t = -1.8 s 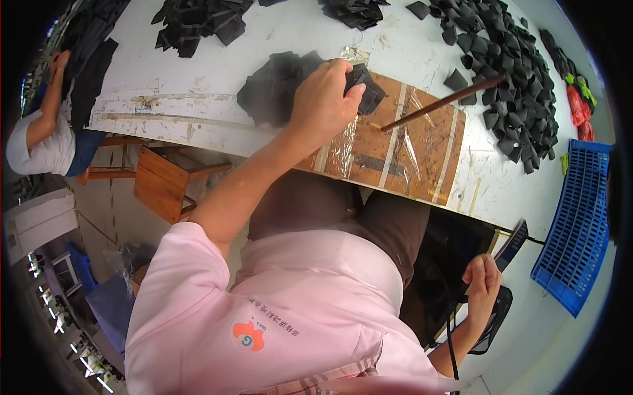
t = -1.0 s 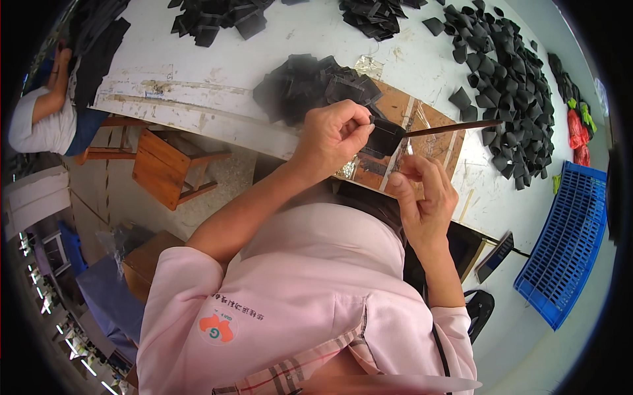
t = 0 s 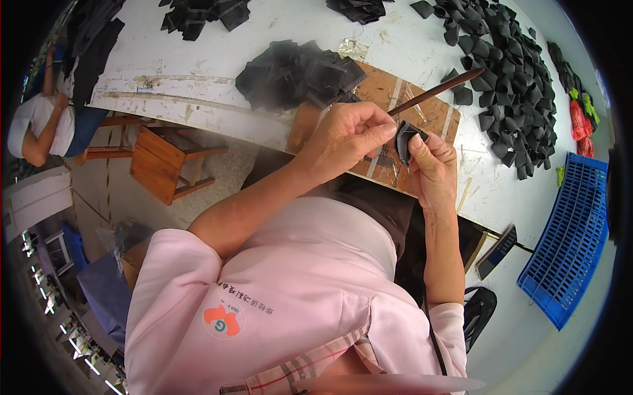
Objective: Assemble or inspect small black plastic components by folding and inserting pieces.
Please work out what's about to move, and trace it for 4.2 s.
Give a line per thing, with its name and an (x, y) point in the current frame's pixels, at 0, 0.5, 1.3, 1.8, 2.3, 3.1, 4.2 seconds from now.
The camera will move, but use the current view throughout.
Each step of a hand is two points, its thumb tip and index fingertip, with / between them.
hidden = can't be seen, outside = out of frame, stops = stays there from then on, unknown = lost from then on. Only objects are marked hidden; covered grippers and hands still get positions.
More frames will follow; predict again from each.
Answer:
small black fabric piece: (407, 141) (396, 148) (410, 127) (410, 129) (434, 92) (445, 90) (455, 80)
left hand: (392, 129)/(391, 129) (385, 137)/(385, 139) (395, 134)/(397, 131) (392, 118)/(396, 107) (400, 72)/(419, 64) (462, 79)/(459, 70) (446, 73)/(446, 63)
right hand: (415, 135)/(408, 145) (404, 139)/(391, 141) (403, 138)/(410, 135) (433, 130)/(424, 136) (458, 75)/(442, 101) (415, 110)/(459, 75) (449, 87)/(455, 89)

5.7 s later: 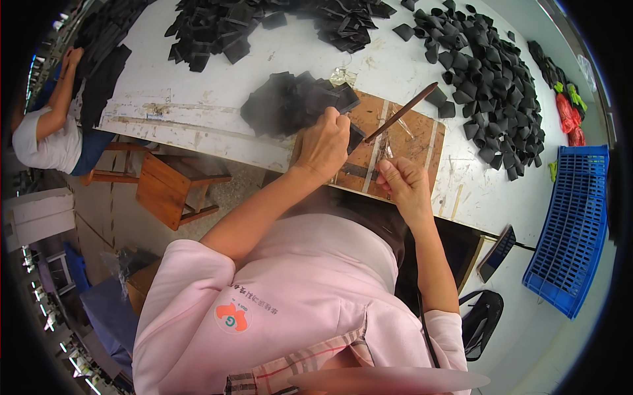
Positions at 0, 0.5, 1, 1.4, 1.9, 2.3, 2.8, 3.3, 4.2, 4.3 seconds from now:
small black fabric piece: (354, 136) (377, 126) (407, 153) (425, 158) (415, 172) (407, 172) (397, 172) (413, 133) (417, 90) (413, 99)
left hand: (345, 133)/(342, 128) (368, 128)/(360, 125) (410, 170)/(399, 154) (410, 169)/(405, 136) (402, 163)/(406, 162) (392, 165)/(397, 163) (388, 165)/(388, 161) (399, 143)/(398, 142) (391, 79)/(401, 71) (391, 83)/(401, 75)
right hand: (383, 162)/(378, 174) (387, 148)/(386, 148) (428, 142)/(415, 129) (431, 154)/(423, 151) (423, 158)/(414, 159) (412, 162)/(405, 157) (402, 164)/(400, 162) (409, 146)/(415, 145) (445, 72)/(435, 104) (437, 79)/(427, 111)

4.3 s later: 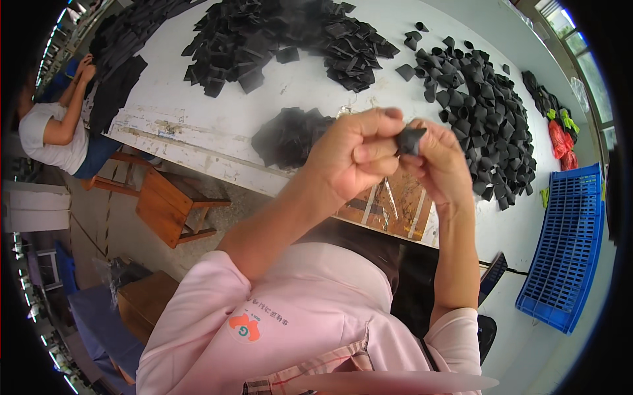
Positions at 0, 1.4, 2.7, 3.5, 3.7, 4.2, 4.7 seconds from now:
small black fabric piece: (409, 140) (403, 133) (408, 182) hidden hidden hidden hidden
left hand: (391, 126)/(401, 120) (385, 110)/(389, 111) (399, 188)/(396, 185) (363, 147)/(359, 136) (358, 141)/(356, 135) (382, 175)/(381, 174) (386, 191)/(387, 180)
right hand: (431, 123)/(422, 150) (410, 149)/(419, 139) (408, 194)/(418, 190) (443, 163)/(440, 158) (414, 185)/(408, 181) (386, 184)/(396, 176) (398, 187)/(401, 185)

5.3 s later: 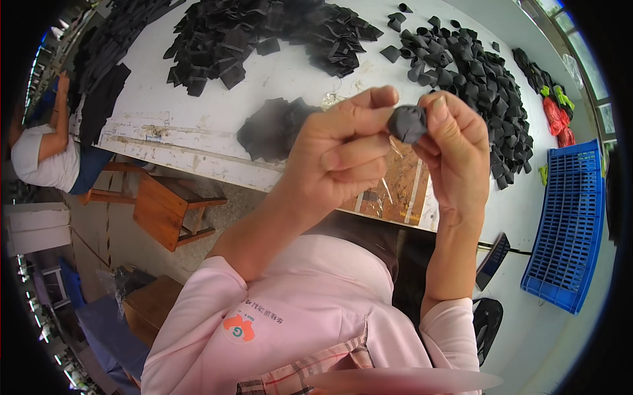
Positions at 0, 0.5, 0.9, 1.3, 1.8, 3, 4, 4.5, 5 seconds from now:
small black fabric piece: (408, 123) (392, 128) (402, 128) (390, 101) (384, 109) hidden hidden hidden hidden
left hand: (376, 110)/(385, 99) (369, 119)/(381, 114) (405, 115)/(410, 97) (381, 79)/(378, 83) (357, 88)/(363, 94) (323, 145)/(320, 140) (351, 150)/(350, 151) (364, 161)/(363, 163) (363, 161)/(360, 163)
right hand: (429, 98)/(418, 126) (407, 103)/(401, 129) (414, 135)/(423, 115) (384, 129)/(410, 107) (401, 125)/(408, 127) (384, 161)/(370, 177) (369, 174)/(377, 180) (382, 183)/(383, 177) (368, 185)/(375, 174)

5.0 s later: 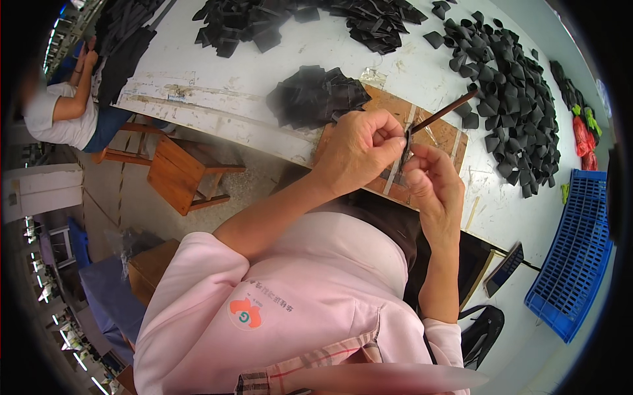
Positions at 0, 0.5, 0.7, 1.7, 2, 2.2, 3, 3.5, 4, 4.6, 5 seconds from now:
small black fabric piece: (407, 148) (407, 135) (419, 141) (448, 108) (466, 118) (449, 92) (540, 67) hidden hidden hidden hidden
small black fabric piece: hidden hidden hidden hidden hidden hidden hidden (370, 115) (409, 135) (460, 109) (442, 105)
left hand: (402, 143)/(399, 144) (405, 134)/(398, 122) (408, 145)/(412, 126) (435, 95)/(440, 77) (464, 103)/(471, 96) (437, 69)/(442, 66) (375, 116)/(376, 106) (358, 124)/(356, 119) (399, 133)/(399, 127) (433, 90)/(438, 84) (417, 89)/(420, 84)
right hand: (405, 169)/(413, 158) (415, 144)/(420, 144) (429, 142)/(426, 144) (463, 92)/(449, 117) (455, 121)/(466, 101) (449, 113)/(460, 105) (523, 94)/(493, 88) (396, 154)/(394, 159) (416, 147)/(418, 138) (482, 101)/(458, 113) (459, 90)/(445, 117)

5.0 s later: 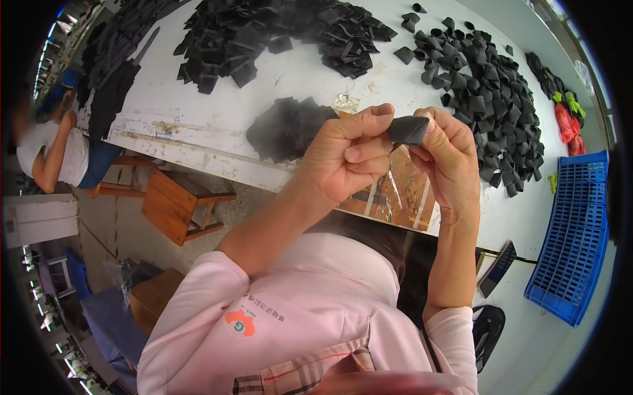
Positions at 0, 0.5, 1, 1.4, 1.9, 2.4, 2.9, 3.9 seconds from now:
small black fabric piece: hidden hidden hidden hidden hidden (350, 128) (388, 182) (388, 155)
left hand: (382, 118)/(385, 112) (424, 134)/(431, 120) (377, 101)/(386, 101) (399, 120)/(396, 112) (344, 132)/(337, 118) (348, 127)/(344, 127) (371, 159)/(379, 163) (372, 154)/(374, 143)
right hand: (423, 113)/(412, 141) (411, 151)/(426, 132) (415, 135)/(421, 137) (415, 135)/(420, 138) (450, 132)/(426, 138) (385, 175)/(380, 181) (398, 166)/(387, 173) (395, 160)/(394, 157)

